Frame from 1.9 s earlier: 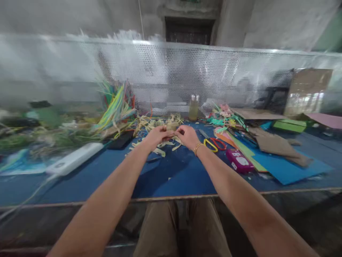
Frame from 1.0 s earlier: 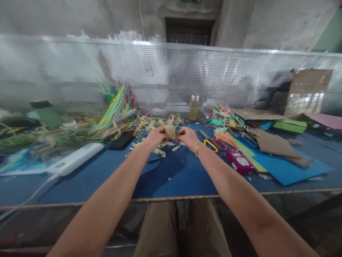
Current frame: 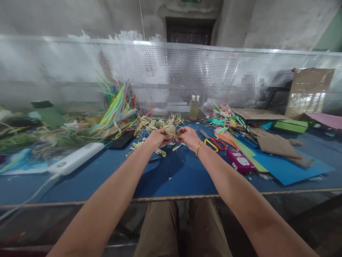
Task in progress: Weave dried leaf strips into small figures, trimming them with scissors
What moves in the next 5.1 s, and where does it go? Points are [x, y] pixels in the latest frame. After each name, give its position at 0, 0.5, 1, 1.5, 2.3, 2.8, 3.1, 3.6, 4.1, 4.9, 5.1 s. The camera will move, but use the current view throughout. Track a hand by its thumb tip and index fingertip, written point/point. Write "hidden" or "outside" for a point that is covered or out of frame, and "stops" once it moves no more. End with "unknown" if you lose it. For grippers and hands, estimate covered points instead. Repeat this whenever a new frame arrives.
right hand: [176, 137]/[178, 132] [176, 136]/[179, 133] [175, 135]/[179, 133] [172, 134]/[172, 135] [176, 135]/[176, 136] [175, 137]/[175, 136] [175, 137]/[179, 134] [176, 137]/[179, 135] [171, 138]/[172, 135] [173, 138]/[173, 136] [175, 137]/[176, 137]

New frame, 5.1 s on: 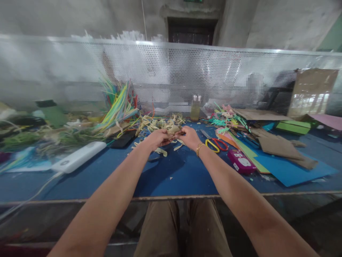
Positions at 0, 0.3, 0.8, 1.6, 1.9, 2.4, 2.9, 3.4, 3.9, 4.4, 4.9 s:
right hand: [176, 137]/[178, 137] [176, 136]/[177, 136] [176, 136]/[180, 131] [175, 135]/[179, 132] [173, 137]/[176, 135] [176, 134]/[179, 133] [175, 136]/[177, 132] [177, 130]/[182, 129] [176, 129]/[182, 130] [178, 132]/[177, 130] [179, 129]/[177, 128]

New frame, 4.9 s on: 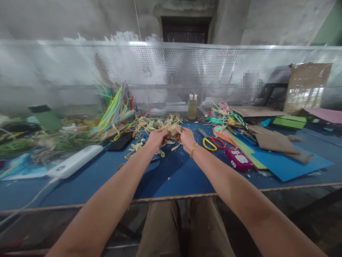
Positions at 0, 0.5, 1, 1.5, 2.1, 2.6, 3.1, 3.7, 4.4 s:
tan dried leaf piece: [174, 130] [160, 127] [153, 125] [150, 118] [158, 119] [160, 120] [160, 119] [161, 121] [165, 122]
yellow and red scissors: [210, 141] [210, 141] [206, 141] [176, 139] [177, 141] stops
left hand: [171, 134]/[168, 133] [162, 130]/[159, 129] [159, 125]/[155, 126] [152, 122]/[148, 122] [159, 122]/[155, 123] [160, 123]/[156, 123] [160, 123]/[157, 123] [160, 124]/[157, 124] [164, 126]/[161, 126]
right hand: [176, 129]/[174, 128] [197, 128]/[196, 128] [207, 144]/[210, 140] [180, 146]/[177, 134] [176, 145]/[175, 142] [174, 145]/[175, 142] [174, 145]/[174, 143] stops

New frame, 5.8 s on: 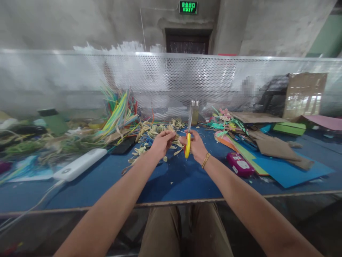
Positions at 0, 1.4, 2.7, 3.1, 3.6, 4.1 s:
tan dried leaf piece: [176, 136] [165, 132] [169, 131] [179, 138] [183, 134] [170, 134]
yellow and red scissors: [189, 136] [183, 145] [184, 145] [190, 136] [196, 135] [193, 139]
left hand: [177, 134]/[173, 135] [165, 129]/[164, 130] [167, 130]/[166, 130] [181, 138]/[178, 137] [181, 136]/[181, 134] [172, 135]/[172, 135]
right hand: [181, 138]/[186, 133] [174, 147]/[178, 149] [175, 145]/[179, 148] [182, 138]/[187, 133] [186, 136]/[193, 131] [184, 143]/[186, 141]

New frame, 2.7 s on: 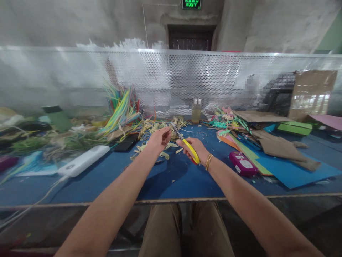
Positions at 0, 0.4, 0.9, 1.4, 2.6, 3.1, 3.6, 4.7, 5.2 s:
tan dried leaf piece: [171, 129] [181, 136] [185, 132] [172, 132] [171, 135] [171, 135] [172, 135] [173, 129] [179, 129]
yellow and red scissors: [186, 143] [193, 134] [199, 133] [196, 137] [194, 144] [193, 144] [193, 144] hidden [225, 145]
left hand: [169, 128]/[168, 128] [183, 136]/[180, 135] [184, 134]/[183, 132] [174, 133]/[174, 133] [170, 135]/[172, 135] [170, 137]/[172, 135] [170, 136]/[172, 135] [174, 132]/[174, 130] [180, 129]/[180, 128]
right hand: [177, 143]/[181, 147] [184, 136]/[189, 131] [189, 134]/[195, 129] [187, 141]/[188, 139] [186, 148]/[190, 150] stops

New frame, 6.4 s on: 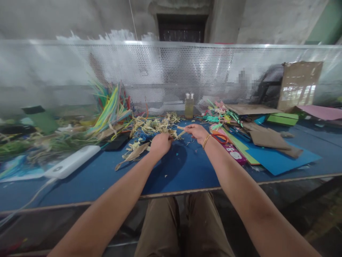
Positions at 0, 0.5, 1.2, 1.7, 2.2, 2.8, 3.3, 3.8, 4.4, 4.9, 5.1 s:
tan dried leaf piece: [181, 128] [180, 124] [181, 119] [177, 126] [176, 126] [178, 128] [178, 130] [177, 130] [178, 128] stops
narrow partly woven leaf strip: [174, 137] [166, 128] [165, 128] [168, 130] [167, 130] [169, 133] [173, 135] [173, 136] [172, 134] [168, 132] [167, 132]
left hand: [173, 141]/[173, 142] [172, 132]/[170, 130] [173, 130]/[172, 129] [178, 132]/[176, 129] [176, 130]/[174, 131] [177, 132]/[175, 134] [177, 133]/[175, 133] [175, 133]/[172, 133] [178, 135]/[173, 136] [174, 132]/[171, 135] [175, 132]/[173, 134]
right hand: [183, 130]/[185, 130] [181, 124]/[183, 125] [183, 122]/[184, 123] [178, 129]/[178, 128] [176, 130]/[177, 130] [176, 130]/[177, 132] [176, 132]/[178, 134] [175, 133]/[178, 136] [176, 131]/[179, 134] stops

